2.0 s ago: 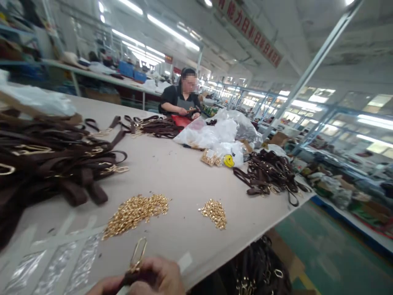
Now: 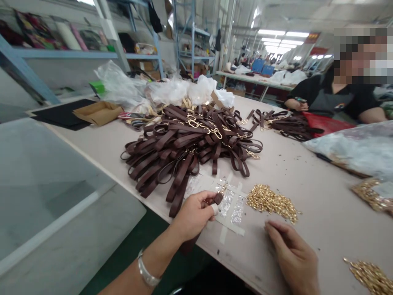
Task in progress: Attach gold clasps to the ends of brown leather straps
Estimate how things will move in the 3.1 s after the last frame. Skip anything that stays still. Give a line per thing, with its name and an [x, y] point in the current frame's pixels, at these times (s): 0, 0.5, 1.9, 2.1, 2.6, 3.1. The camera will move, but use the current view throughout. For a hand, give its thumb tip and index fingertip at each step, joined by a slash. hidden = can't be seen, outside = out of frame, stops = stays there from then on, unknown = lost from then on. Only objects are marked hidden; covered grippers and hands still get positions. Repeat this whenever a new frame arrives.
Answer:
brown leather strap with gold clasp: [208, 211] [253, 235] [259, 245] [265, 251] [267, 257] hidden
left hand: [216, 210]/[222, 199] [256, 244]/[266, 234] [251, 252]/[275, 245] [257, 258]/[275, 249] [270, 248]/[277, 267] unknown
right hand: [268, 230]/[269, 225] [272, 245]/[267, 241] [265, 250]/[265, 251] [269, 254]/[274, 261] [365, 267]/[353, 254] [360, 262]/[347, 252]

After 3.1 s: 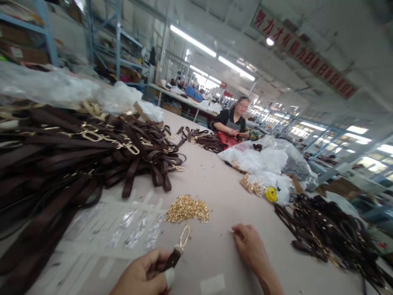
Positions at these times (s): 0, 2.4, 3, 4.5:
brown leather strap with gold clasp: hidden [83, 219] [90, 248] [150, 270]
right hand: [241, 233]/[235, 229] [252, 185]/[267, 162] [187, 246]/[187, 238] [165, 273]/[169, 270]

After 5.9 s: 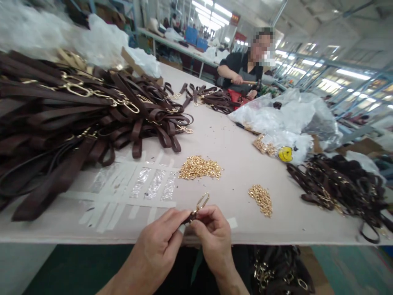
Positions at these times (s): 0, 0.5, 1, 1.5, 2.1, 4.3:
brown leather strap with gold clasp: [190, 218] [187, 216] [178, 241] [175, 229] [181, 223] hidden
left hand: [178, 228]/[194, 217] [188, 218]/[193, 204] [191, 221]/[195, 211] [183, 238]/[194, 212] [185, 232]/[190, 223] [163, 148]/[166, 136]
right hand: [193, 223]/[199, 216] [236, 200]/[237, 193] [252, 195]/[249, 190] [239, 200]/[242, 193] [192, 226]/[192, 223] unknown

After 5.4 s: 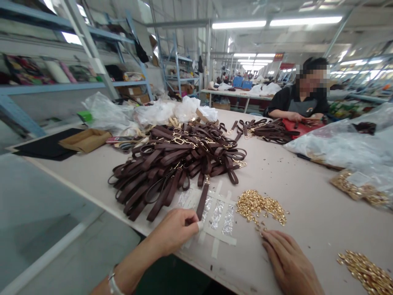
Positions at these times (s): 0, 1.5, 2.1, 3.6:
brown leather strap with gold clasp: [202, 203] [214, 270] [240, 264] [258, 279]
left hand: [197, 225]/[196, 232] [224, 250]/[228, 243] [246, 268]/[251, 253] [261, 271]/[271, 288]
right hand: [266, 248]/[261, 234] [297, 282]/[291, 270] [271, 278]/[268, 272] [350, 266]/[342, 255]

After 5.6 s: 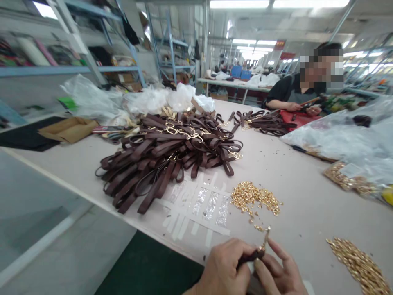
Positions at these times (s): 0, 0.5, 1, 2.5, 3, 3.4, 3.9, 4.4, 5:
brown leather strap with gold clasp: [251, 256] [358, 289] hidden hidden hidden hidden hidden hidden hidden
brown leather strap with gold clasp: hidden hidden [174, 172] [239, 258] [256, 266] [248, 250] [238, 251] [242, 251] [250, 264]
left hand: [243, 271]/[258, 263] [195, 179]/[198, 174] [176, 175]/[173, 172] [241, 272]/[257, 271] [250, 275]/[265, 257] [249, 257]/[254, 244] [251, 267]/[250, 253] [246, 264]/[252, 256] [244, 280]/[260, 274]
right hand: [258, 258]/[266, 241] outside [390, 266]/[389, 257] [252, 265]/[249, 261] [261, 268]/[270, 270] [335, 244]/[330, 235] [317, 236]/[316, 231] [253, 261]/[253, 255] [259, 263]/[268, 245]

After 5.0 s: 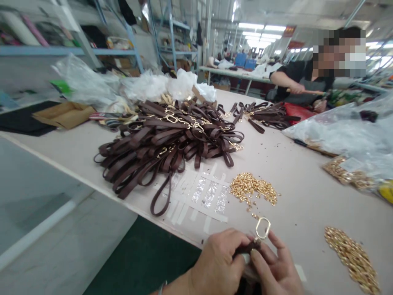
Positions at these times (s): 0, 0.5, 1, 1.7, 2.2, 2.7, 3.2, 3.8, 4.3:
brown leather strap with gold clasp: [247, 247] [358, 280] hidden hidden hidden hidden hidden hidden hidden
brown leather strap with gold clasp: [162, 196] [160, 195] [158, 194] [197, 226] [218, 231] [233, 235] [232, 239] [230, 231] [235, 236]
right hand: [256, 247]/[265, 232] outside [378, 249]/[378, 239] [262, 223]/[257, 216] [272, 224]/[267, 221] [241, 240]/[241, 241] [243, 245]/[248, 248] [335, 243]/[331, 234] [333, 236]/[331, 230]

